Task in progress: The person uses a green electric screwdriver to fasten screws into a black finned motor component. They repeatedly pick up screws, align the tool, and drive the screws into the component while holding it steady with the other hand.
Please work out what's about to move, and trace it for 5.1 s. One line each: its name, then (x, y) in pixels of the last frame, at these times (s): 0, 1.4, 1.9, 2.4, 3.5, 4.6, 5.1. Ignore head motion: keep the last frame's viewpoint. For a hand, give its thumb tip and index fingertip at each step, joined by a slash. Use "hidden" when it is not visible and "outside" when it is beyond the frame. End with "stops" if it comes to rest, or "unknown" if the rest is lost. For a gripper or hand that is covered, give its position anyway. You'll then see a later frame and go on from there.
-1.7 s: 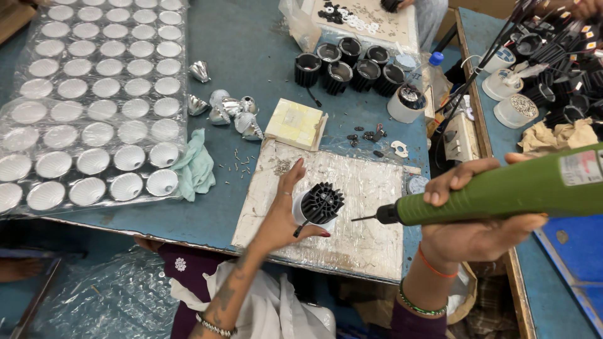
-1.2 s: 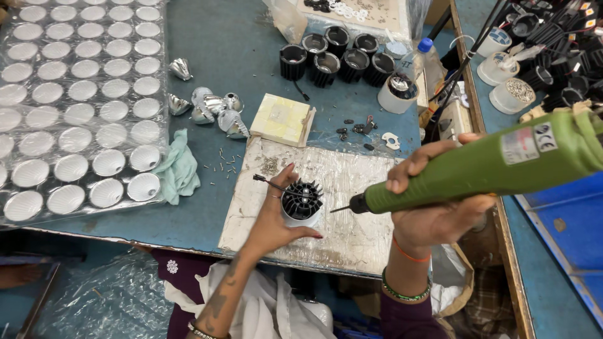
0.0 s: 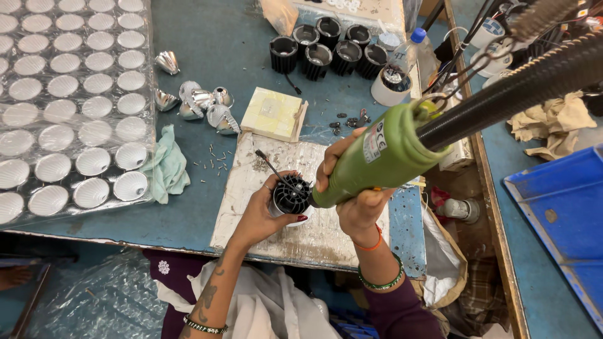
green electric screwdriver: (377, 158) (505, 164) (487, 139) stops
black finned component with wire: (292, 194) (236, 179) (235, 194) (238, 200) (244, 213) (223, 191) (231, 190)
left hand: (302, 220)/(295, 175) (221, 189)/(251, 167) (207, 198)/(252, 181) (212, 203)/(256, 188) (221, 213)/(261, 201) (234, 206)/(213, 177) (239, 202)/(219, 175)
right hand: (376, 198)/(362, 131) (455, 190)/(505, 176) (265, 216)/(269, 205) (266, 216)/(275, 204) (256, 221)/(265, 200) (336, 191)/(336, 186) (330, 189)/(329, 185)

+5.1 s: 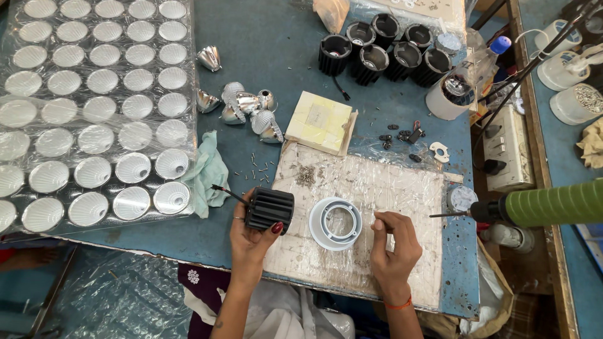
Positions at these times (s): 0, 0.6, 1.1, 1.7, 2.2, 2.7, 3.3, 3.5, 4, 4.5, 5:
green electric screwdriver: (561, 204) (561, 204) (561, 204) (561, 204) (561, 204) (561, 204) (561, 204) (561, 204) (561, 204) outside (522, 293)
black finned component with wire: (269, 210) (270, 209) (274, 211) (276, 218) (257, 218) (259, 214) (281, 234) (303, 235) (296, 239) (296, 255) (295, 252)
white round ring housing: (335, 223) (335, 223) (402, 218) (374, 238) (355, 245) stops
left hand: (278, 226)/(257, 192) (280, 225)/(257, 191) (284, 227)/(263, 192) (285, 233)/(266, 199) (241, 226)/(263, 208) (240, 223)/(262, 208) (288, 242)/(268, 211) (295, 272)/(269, 218) (304, 267)/(284, 210) (296, 282)/(300, 222) (303, 279)/(300, 225)
right hand: (379, 219)/(379, 215) (329, 250)/(358, 203) (426, 217)/(402, 194) (360, 243)/(400, 211) (331, 246)/(348, 225) (278, 237)/(279, 230) (273, 260)/(293, 213) (305, 258)/(305, 210) (484, 239)/(550, 238) outside outside/(514, 253)

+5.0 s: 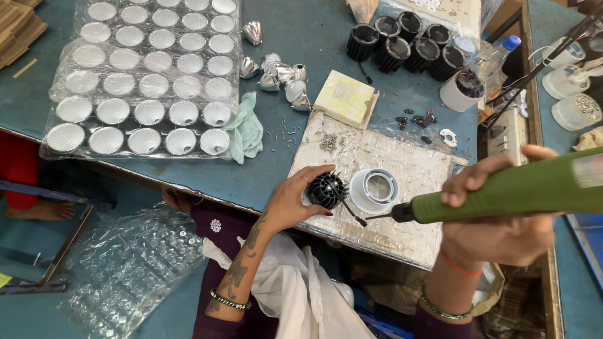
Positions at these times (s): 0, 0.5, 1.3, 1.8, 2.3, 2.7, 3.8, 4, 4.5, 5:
green electric screwdriver: (523, 190) (493, 193) (463, 184) (431, 164) (427, 155) (418, 162) (429, 163) (434, 174) (559, 200) outside
black finned component with wire: (326, 190) (325, 191) (326, 190) (325, 190) (326, 190) (326, 189) (330, 191) (329, 190) (327, 191) (313, 172)
left hand: (330, 215)/(333, 167) (328, 216)/(331, 168) (328, 215)/(333, 167) (329, 214)/(332, 166) (330, 213)/(333, 166) (330, 214)/(335, 166) (331, 211)/(341, 166) (331, 212)/(338, 165) (330, 214)/(333, 167) (311, 184)/(310, 161)
right hand: (565, 216)/(518, 164) (508, 227)/(472, 170) (470, 218)/(444, 159) (427, 197)/(418, 143) (411, 190)/(410, 142) (399, 196)/(406, 144) (407, 199)/(410, 145) (410, 205)/(414, 152) (589, 226)/(566, 165) (435, 200)/(464, 196)

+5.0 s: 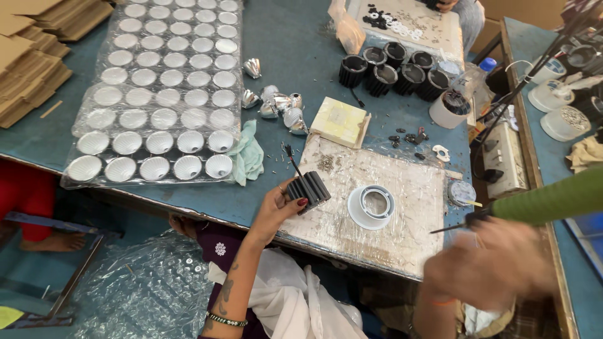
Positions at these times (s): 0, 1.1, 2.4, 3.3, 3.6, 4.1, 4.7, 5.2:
green electric screwdriver: (556, 200) (538, 140) stops
black finned component with wire: (308, 191) (306, 196) (315, 196) (319, 190) (347, 191) (292, 187) (296, 193) (298, 194)
left hand: (306, 203)/(305, 181) (306, 213)/(304, 184) (315, 214)/(311, 182) (327, 213)/(309, 165) (336, 204)/(362, 173) (301, 206)/(279, 167) (306, 212)/(284, 176) (310, 212)/(286, 180)
right hand: (418, 212)/(442, 206) (321, 211)/(324, 204) (343, 217)/(333, 208) (358, 203)/(351, 188) (360, 198)/(346, 189) (319, 208)/(315, 191) (317, 205)/(316, 190) (317, 205)/(321, 189)

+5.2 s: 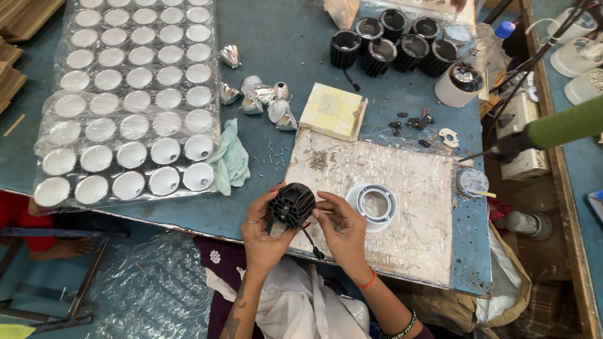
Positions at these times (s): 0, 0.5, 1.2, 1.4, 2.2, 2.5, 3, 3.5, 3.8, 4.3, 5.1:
white round ring housing: (371, 206) (371, 206) (371, 206) (371, 206) (371, 210) (366, 208) (363, 224) (363, 224) (357, 225) (357, 226) (350, 231)
right hand: (316, 213)/(319, 194) (316, 213)/(322, 197) (316, 214)/(316, 209) (314, 217)/(315, 211) (379, 230)/(370, 184) (355, 222)/(384, 192) (357, 244)/(383, 192) (347, 233)/(378, 193) (338, 238)/(374, 197) (350, 248)/(368, 198) (338, 252)/(366, 201)

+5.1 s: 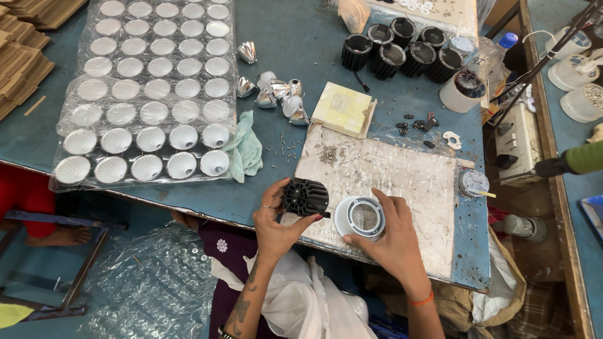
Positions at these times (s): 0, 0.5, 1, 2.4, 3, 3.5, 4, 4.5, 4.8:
black finned component with wire: (305, 198) (291, 188) (309, 192) (359, 205) stops
white round ring housing: (360, 218) (354, 216) (356, 215) (351, 212) (348, 212) (346, 212) (351, 216) (347, 215) hidden
left hand: (318, 215)/(288, 178) (304, 204)/(271, 173) (319, 213)/(294, 169) (365, 227)/(364, 179) (364, 228)/(363, 178) (360, 229)/(365, 168) (356, 218)/(383, 193) (362, 226)/(381, 193) (364, 225)/(380, 193)
right hand: (346, 239)/(375, 191) (344, 237)/(367, 193) (353, 246)/(370, 185) (355, 232)/(380, 176) (353, 231)/(377, 173) stops

